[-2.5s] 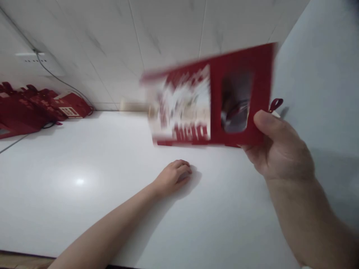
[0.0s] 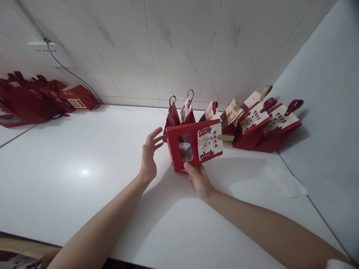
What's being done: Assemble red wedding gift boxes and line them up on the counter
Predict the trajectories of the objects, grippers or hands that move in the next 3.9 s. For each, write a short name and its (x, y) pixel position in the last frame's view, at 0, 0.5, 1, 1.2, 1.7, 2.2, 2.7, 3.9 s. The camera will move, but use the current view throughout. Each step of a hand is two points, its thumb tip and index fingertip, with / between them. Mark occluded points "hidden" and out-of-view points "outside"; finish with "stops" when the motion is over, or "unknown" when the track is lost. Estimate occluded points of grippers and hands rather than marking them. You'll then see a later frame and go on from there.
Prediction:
red window gift box with white card and gold loop: (194, 145) (177, 149) (179, 152) (179, 152) (187, 164) (188, 163) (178, 152) (183, 156)
left hand: (141, 143)/(161, 129) (171, 152)/(168, 137) (174, 153)/(171, 140) (174, 152)/(171, 140) (180, 164)/(180, 152) (180, 163)/(180, 150) (175, 152)/(171, 140) (177, 156)/(175, 146)
right hand: (183, 163)/(182, 152) (184, 159)/(191, 143) (182, 136)/(182, 132) (176, 134)/(179, 133) (190, 152)/(183, 153) (184, 147)/(189, 149) (177, 144)/(166, 136) (183, 133)/(191, 130)

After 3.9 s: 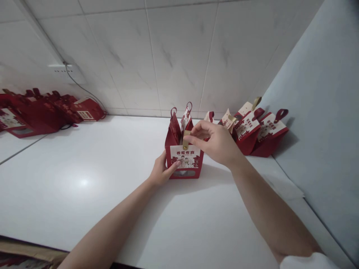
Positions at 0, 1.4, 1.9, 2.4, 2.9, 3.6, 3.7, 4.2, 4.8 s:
red window gift box with white card and gold loop: (185, 161) (177, 152) (179, 152) (187, 154) (184, 149) (196, 141) (198, 140) (189, 149) (184, 142)
left hand: (179, 161)/(177, 152) (163, 149)/(164, 142) (166, 151)/(169, 142) (178, 160)/(173, 147) (169, 156)/(176, 145) (178, 159)/(184, 148) (182, 166)/(185, 149) (185, 171)/(190, 159) (169, 154)/(171, 144)
right hand: (184, 139)/(191, 136) (190, 139)/(183, 138) (190, 152)/(185, 144) (199, 160)/(205, 143) (202, 159)/(193, 151) (211, 159)/(207, 147) (213, 156)/(203, 148) (203, 152)/(189, 153) (200, 173)/(196, 155)

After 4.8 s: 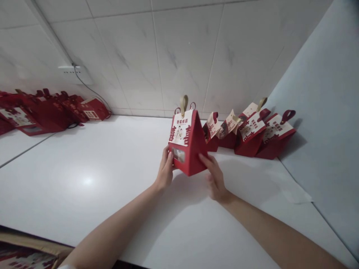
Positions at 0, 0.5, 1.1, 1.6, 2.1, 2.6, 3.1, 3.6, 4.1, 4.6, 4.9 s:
red window gift box with white card and gold loop: (188, 142) (187, 149) (192, 156) (190, 157) (189, 152) (190, 147) (191, 157) (187, 166) stops
left hand: (173, 153)/(175, 143) (176, 159)/(192, 165) (172, 157)/(197, 155) (171, 156)/(196, 156) (168, 154)/(194, 154) (176, 153)/(180, 147) (175, 153)/(181, 147) (174, 158)/(177, 146) (176, 159)/(178, 149) stops
right hand: (204, 173)/(200, 155) (192, 173)/(198, 154) (200, 176)/(214, 152) (199, 174)/(208, 154) (195, 176)/(205, 159) (201, 170)/(211, 145) (199, 165)/(212, 145) (197, 169)/(207, 148) (198, 168)/(207, 148) (197, 164)/(199, 150) (197, 163)/(199, 150)

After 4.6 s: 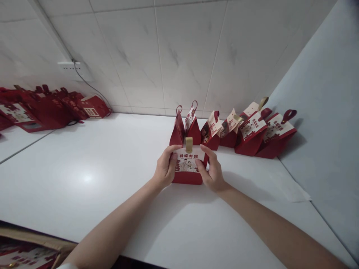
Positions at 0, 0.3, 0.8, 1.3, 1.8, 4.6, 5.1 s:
red window gift box with white card and gold loop: (188, 164) (189, 164) (188, 161) (177, 166) (171, 160) hidden hidden
left hand: (174, 155)/(180, 147) (174, 155)/(180, 148) (183, 161)/(177, 143) (145, 139)/(158, 131) (162, 168)/(168, 155) unknown
right hand: (198, 162)/(200, 148) (198, 161)/(200, 148) (192, 164)/(198, 147) (206, 151)/(200, 149) (203, 149)/(198, 149) (186, 186)/(185, 188) (184, 183)/(183, 187)

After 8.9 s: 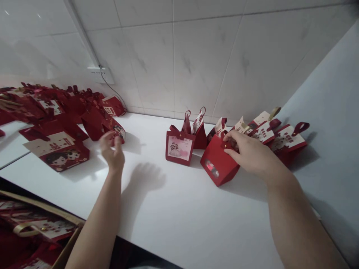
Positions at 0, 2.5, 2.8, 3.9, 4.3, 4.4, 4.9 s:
red gift box with pink wedding couple card: (179, 148) hidden (306, 159) (216, 168) (213, 157) (210, 148) (216, 142)
plain red gift box with small window: (220, 161) (220, 168) stops
small red cartoon couple box with cream flap: (62, 152) (117, 161) (128, 150) (154, 145) (150, 141) stops
left hand: (120, 135)/(117, 130) (115, 137)/(110, 128) (115, 130)/(115, 125) (152, 153)/(153, 143) (82, 142)/(79, 134) unknown

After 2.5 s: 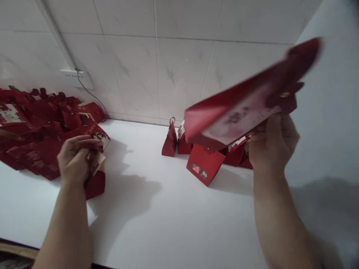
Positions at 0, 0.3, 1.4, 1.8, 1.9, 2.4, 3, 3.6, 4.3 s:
red gift box with pink wedding couple card: hidden (269, 158) (201, 173) (198, 162) (194, 153) (199, 148) (198, 154) (195, 157) (192, 158)
small red cartoon couple box with cream flap: (95, 173) (109, 161) (138, 153) (134, 149) stops
plain red gift box with small window: hidden hidden (74, 156) (74, 156) (74, 156) (74, 156) (118, 145) (126, 152) (134, 139)
left hand: (94, 147)/(89, 138) (95, 140)/(95, 134) (137, 163)/(138, 152) (52, 155)/(48, 146) unknown

